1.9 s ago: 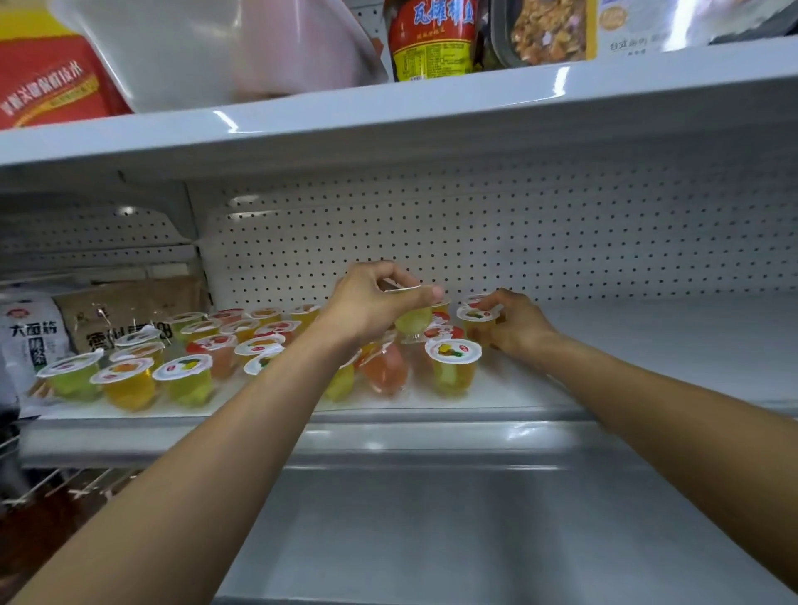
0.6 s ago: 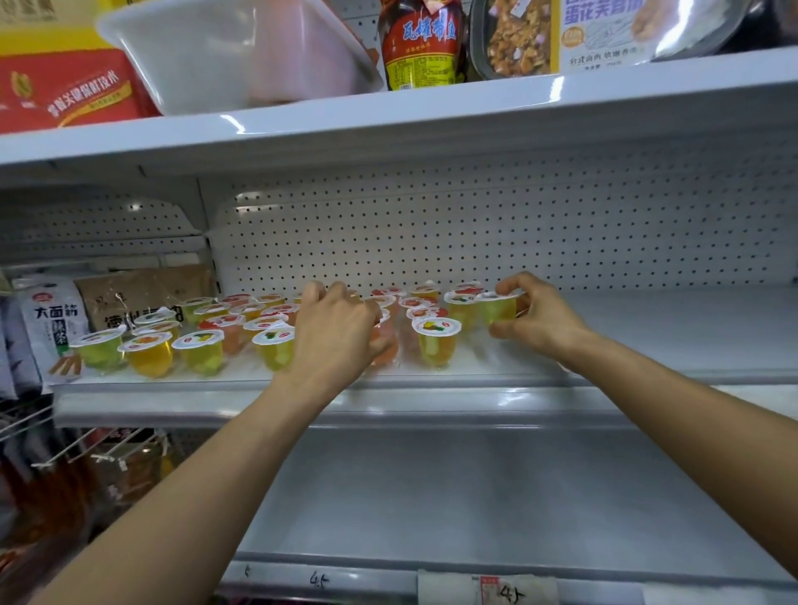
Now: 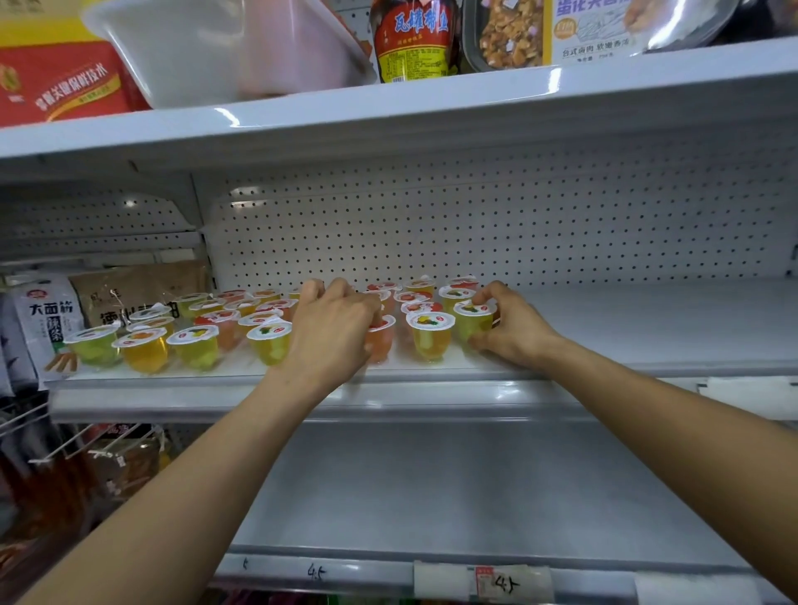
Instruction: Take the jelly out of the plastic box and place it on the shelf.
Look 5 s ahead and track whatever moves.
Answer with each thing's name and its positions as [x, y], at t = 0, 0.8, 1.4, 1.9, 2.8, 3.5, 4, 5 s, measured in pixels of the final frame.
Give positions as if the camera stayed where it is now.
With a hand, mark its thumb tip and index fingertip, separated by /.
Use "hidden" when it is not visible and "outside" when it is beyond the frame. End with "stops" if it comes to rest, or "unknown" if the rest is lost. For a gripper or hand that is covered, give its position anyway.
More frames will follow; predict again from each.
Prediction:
orange jelly cup: hidden hidden hidden hidden outside outside [576, 448] [514, 333]
orange jelly cup: hidden hidden hidden hidden hidden outside [475, 463] [458, 293]
left hand: [366, 332]/[374, 315] outside/[336, 592] outside outside outside outside [499, 447]/[488, 436] [479, 280]/[465, 273]
right hand: [467, 338]/[472, 303] [466, 524]/[444, 489] outside outside outside outside [562, 452]/[567, 433] [505, 336]/[503, 316]

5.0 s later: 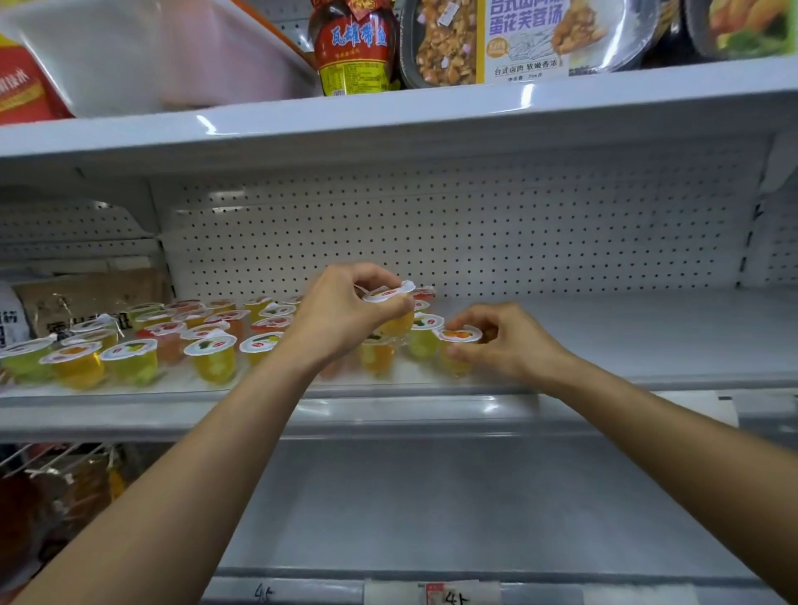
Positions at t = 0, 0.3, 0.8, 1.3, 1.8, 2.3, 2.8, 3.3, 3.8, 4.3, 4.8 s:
orange jelly cup: [393, 309] [402, 301] [447, 269] [457, 294] [461, 299] stops
left hand: [414, 297]/[403, 289] [425, 291]/[406, 282] [454, 248]/[448, 253] [430, 281]/[416, 277] [428, 292]/[426, 282] [426, 270]/[424, 242] [336, 572]/[324, 505] outside outside outside outside
right hand: [446, 351]/[445, 331] [440, 330]/[442, 300] [439, 282]/[444, 253] [450, 305]/[454, 281] [455, 308]/[459, 288] [485, 291]/[481, 270] [444, 498]/[437, 449] outside outside outside outside

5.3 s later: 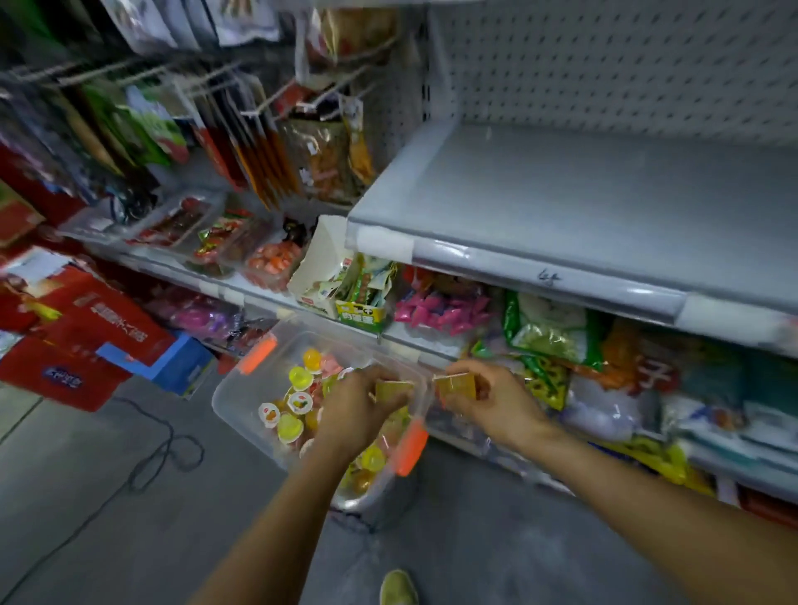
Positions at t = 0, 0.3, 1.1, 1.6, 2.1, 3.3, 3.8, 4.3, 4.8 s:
orange jelly cup: [454, 388] [714, 378] hidden outside outside outside outside hidden hidden
green jelly cup: [393, 393] [567, 363] hidden hidden outside outside outside stops
left hand: [411, 392]/[401, 380] [615, 371]/[575, 344] unknown
right hand: [441, 399]/[442, 379] [701, 393]/[701, 351] unknown

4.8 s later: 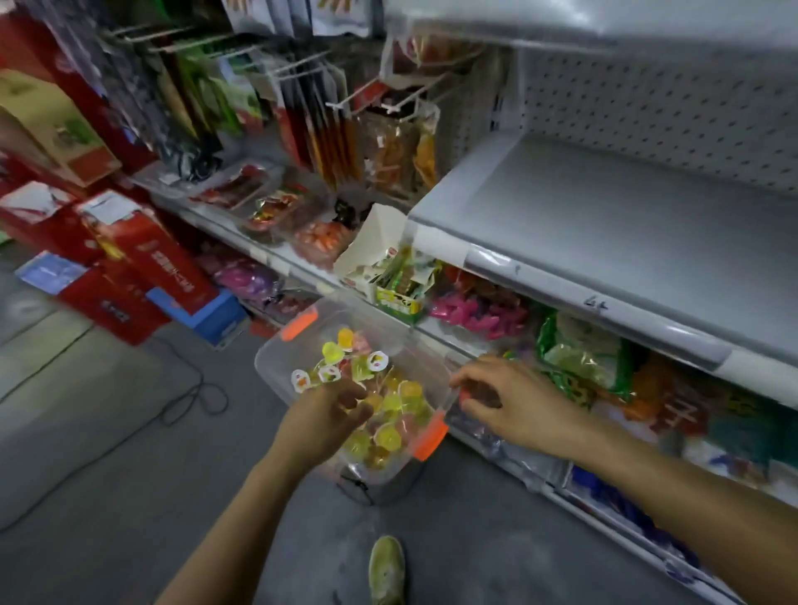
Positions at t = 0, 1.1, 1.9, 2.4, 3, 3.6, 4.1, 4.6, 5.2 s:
green jelly cup: hidden hidden [448, 392] outside hidden hidden hidden hidden hidden
green jelly cup: hidden hidden [416, 391] outside hidden hidden hidden hidden outside
left hand: [372, 406]/[368, 397] [336, 372]/[341, 361] [429, 410]/[434, 374] outside unknown
right hand: [462, 402]/[449, 387] [372, 392]/[362, 379] [445, 407]/[453, 412] outside unknown

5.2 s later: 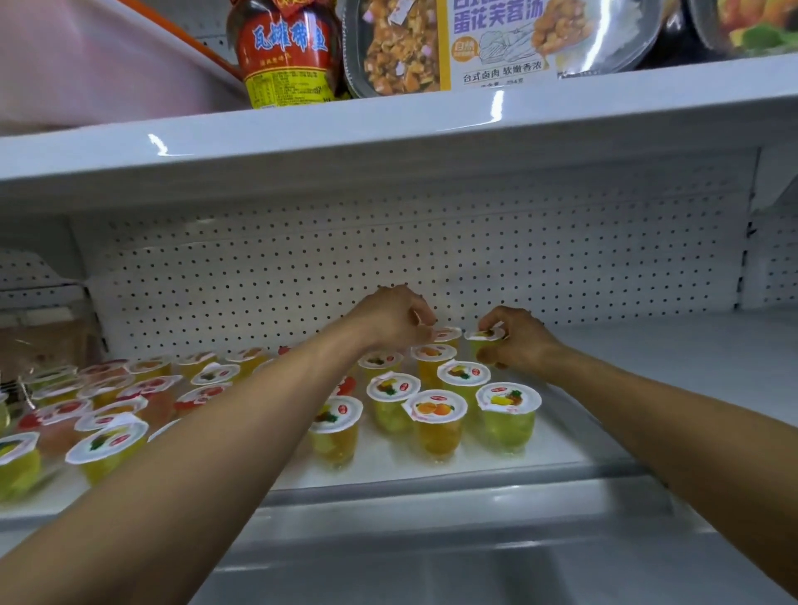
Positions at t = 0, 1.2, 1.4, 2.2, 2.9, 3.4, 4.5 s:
left hand: [435, 332]/[435, 320] outside outside outside outside outside outside
right hand: [480, 359]/[478, 329] outside outside outside outside outside outside

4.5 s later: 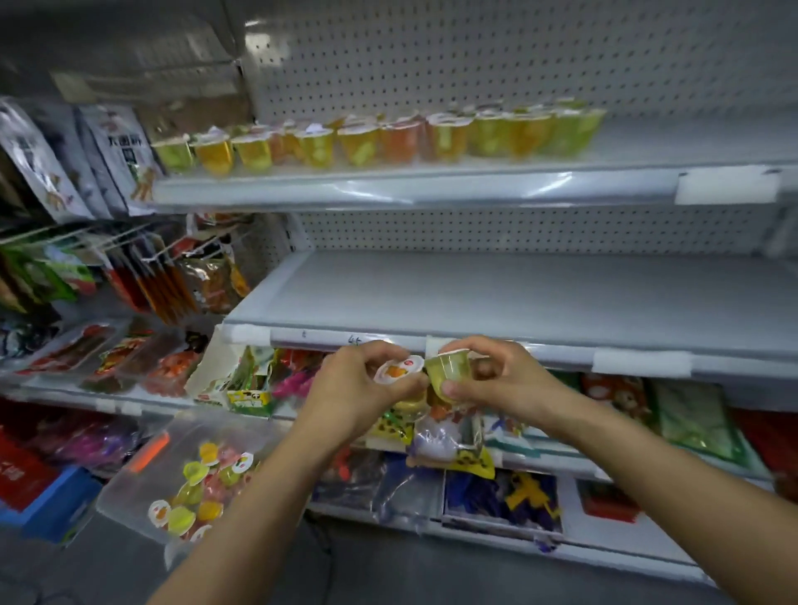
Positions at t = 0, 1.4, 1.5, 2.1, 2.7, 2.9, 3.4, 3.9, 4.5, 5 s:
yellow-green jelly cup: [450, 373] [607, 88] [596, 94] [580, 106] [595, 93] [595, 93] [595, 93] [595, 93] hidden hidden
orange jelly cup: [401, 380] [536, 58] [534, 60] [546, 50] [625, 30] [633, 76] [608, 123] [615, 114] hidden hidden
left hand: [427, 378]/[410, 353] [572, 30]/[550, 38] [567, 33]/[547, 38] [582, 21]/[556, 28] outside/[625, 9] [633, 53]/[604, 62] [597, 118]/[587, 100] [599, 114]/[588, 94] [367, 349]/[361, 338] [189, 470]/[190, 470]
right hand: [441, 392]/[438, 358] [597, 109]/[601, 83] [585, 113]/[590, 91] [566, 125]/[569, 102] [608, 63]/[615, 15] [618, 104]/[627, 62] [595, 144]/[602, 105] [634, 120]/[629, 88] [379, 297]/[367, 284] [232, 442]/[227, 439]

